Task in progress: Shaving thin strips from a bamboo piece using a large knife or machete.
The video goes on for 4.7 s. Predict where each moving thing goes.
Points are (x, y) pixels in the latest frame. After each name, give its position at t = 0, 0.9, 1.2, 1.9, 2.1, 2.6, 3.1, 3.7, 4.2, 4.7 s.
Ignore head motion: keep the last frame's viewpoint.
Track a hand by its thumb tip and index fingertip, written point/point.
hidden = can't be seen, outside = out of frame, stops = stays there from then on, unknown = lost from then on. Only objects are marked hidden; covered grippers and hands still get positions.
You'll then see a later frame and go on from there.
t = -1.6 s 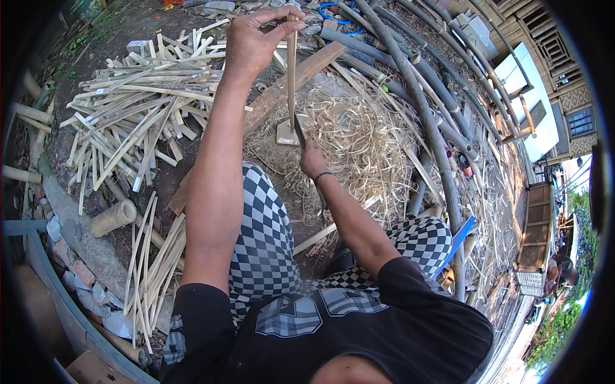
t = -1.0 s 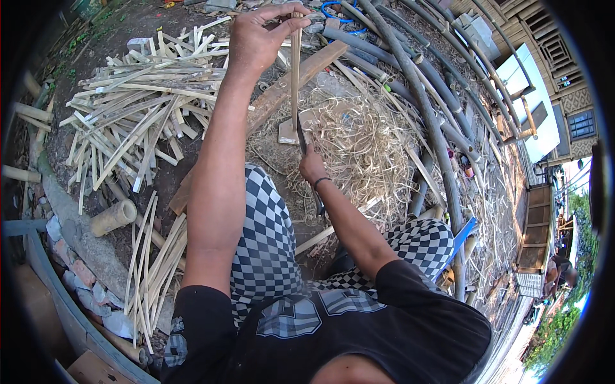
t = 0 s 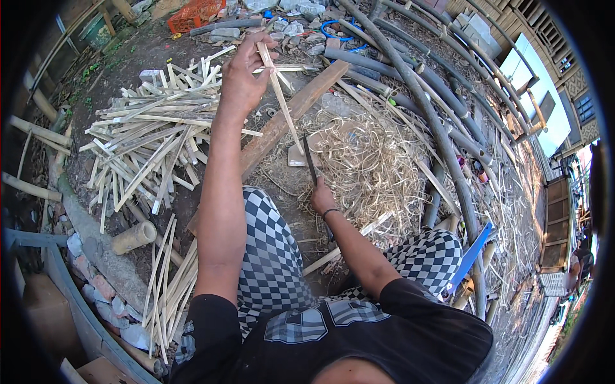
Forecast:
flat bamboo strip: (283, 101) (288, 102) (289, 102) (294, 108) (300, 105) (312, 113) (307, 113) (312, 113) (310, 111) (307, 108)
machete with metal handle: (314, 176) (314, 178) (315, 180) (324, 132) (333, 103) (343, 64) (353, 82) (333, 88) (330, 84) (322, 91)
left hand: (271, 66)/(270, 35) (281, 71)/(279, 35) (281, 73)/(283, 33) (283, 55)/(292, 42) (295, 57)/(301, 43) (310, 73)/(316, 61) (306, 69)/(306, 58) (313, 66)/(314, 57) (312, 63)/(312, 55) (310, 56)/(308, 49)
right hand: (315, 187)/(319, 179) (314, 187)/(319, 178) (315, 187)/(319, 181) (322, 134)/(325, 132) (322, 107)/(328, 100) (320, 69)/(329, 72) (336, 87)/(343, 93) (330, 91)/(334, 88) (327, 89)/(334, 86) (320, 94)/(328, 91)

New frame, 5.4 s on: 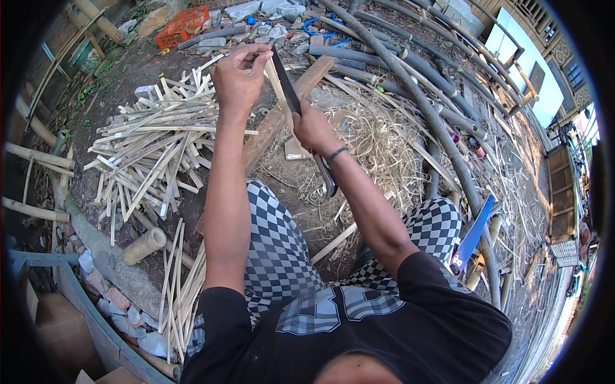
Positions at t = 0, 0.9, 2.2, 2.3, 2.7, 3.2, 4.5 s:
flat bamboo strip: (283, 101) hidden (254, 113) (249, 117) (249, 114) (255, 113) (259, 113)
machete with metal handle: (295, 110) (283, 102) (269, 127) (243, 118) (253, 124) (282, 132) (303, 156)
left hand: (271, 52)/(269, 47) (256, 47)/(265, 53) (196, 63)/(202, 69) (190, 67)/(196, 74) (191, 66)/(198, 71) (196, 67)/(198, 72) (200, 59)/(207, 67)
right hand: (294, 111)/(299, 105) (282, 114)/(288, 109) (271, 140)/(271, 129) (259, 142)/(259, 129) (266, 147)/(266, 134) (279, 146)/(279, 138) (302, 168)/(305, 161)

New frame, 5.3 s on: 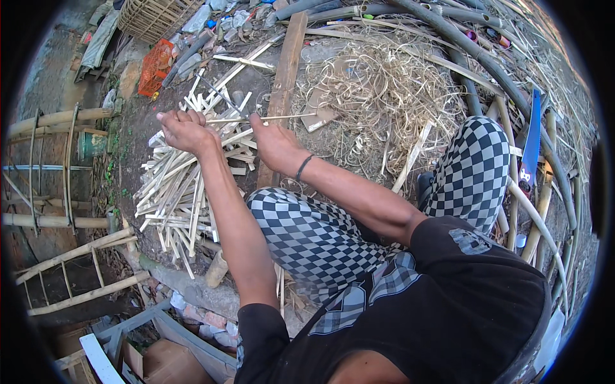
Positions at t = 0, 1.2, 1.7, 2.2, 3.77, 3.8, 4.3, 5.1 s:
flat bamboo strip: (246, 119) (246, 117) (250, 118) (241, 121) (252, 108) (251, 111) (253, 115) (248, 114)
machete with metal handle: (246, 119) (274, 118) (283, 115) (269, 126) (327, 121) (319, 122) (286, 125) (307, 122)
left hand: (158, 111)/(177, 118) (153, 114)/(171, 122) (156, 114)/(174, 121) (152, 117)/(168, 126) (164, 85)/(180, 101) (163, 88)/(179, 106) stops
right hand: (267, 138)/(258, 121) (284, 138)/(276, 126) (296, 130)/(291, 118) (295, 138)/(291, 128) (336, 136)/(335, 124) (328, 138)/(326, 126) (299, 141)/(294, 127) (319, 132)/(315, 122)

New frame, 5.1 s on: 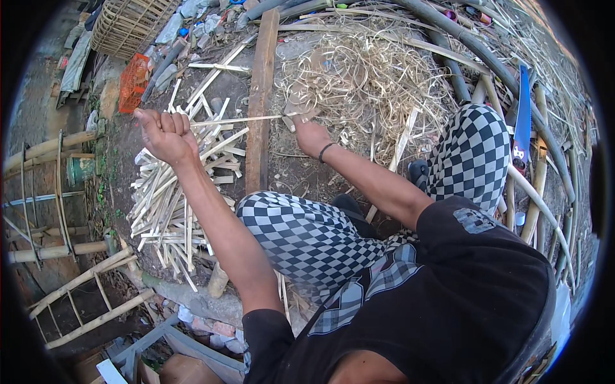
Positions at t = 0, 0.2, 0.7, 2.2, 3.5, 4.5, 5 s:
flat bamboo strip: (226, 121) (231, 107) (224, 110) (219, 114) (257, 25) (286, 15) (288, 19)
machete with metal handle: (291, 118) (314, 112) (310, 118) (312, 118) (374, 25) (384, 14) (381, 18)
left hand: (135, 108)/(157, 124) (136, 97)/(159, 113) (133, 104)/(159, 114) (130, 122)/(150, 112) (147, 130)/(143, 114) (142, 101)/(149, 77) (143, 103)/(152, 81)
right hand: (305, 128)/(300, 117) (316, 127)/(314, 118) (320, 132)/(317, 121) (321, 128)/(320, 120) outside outside outside

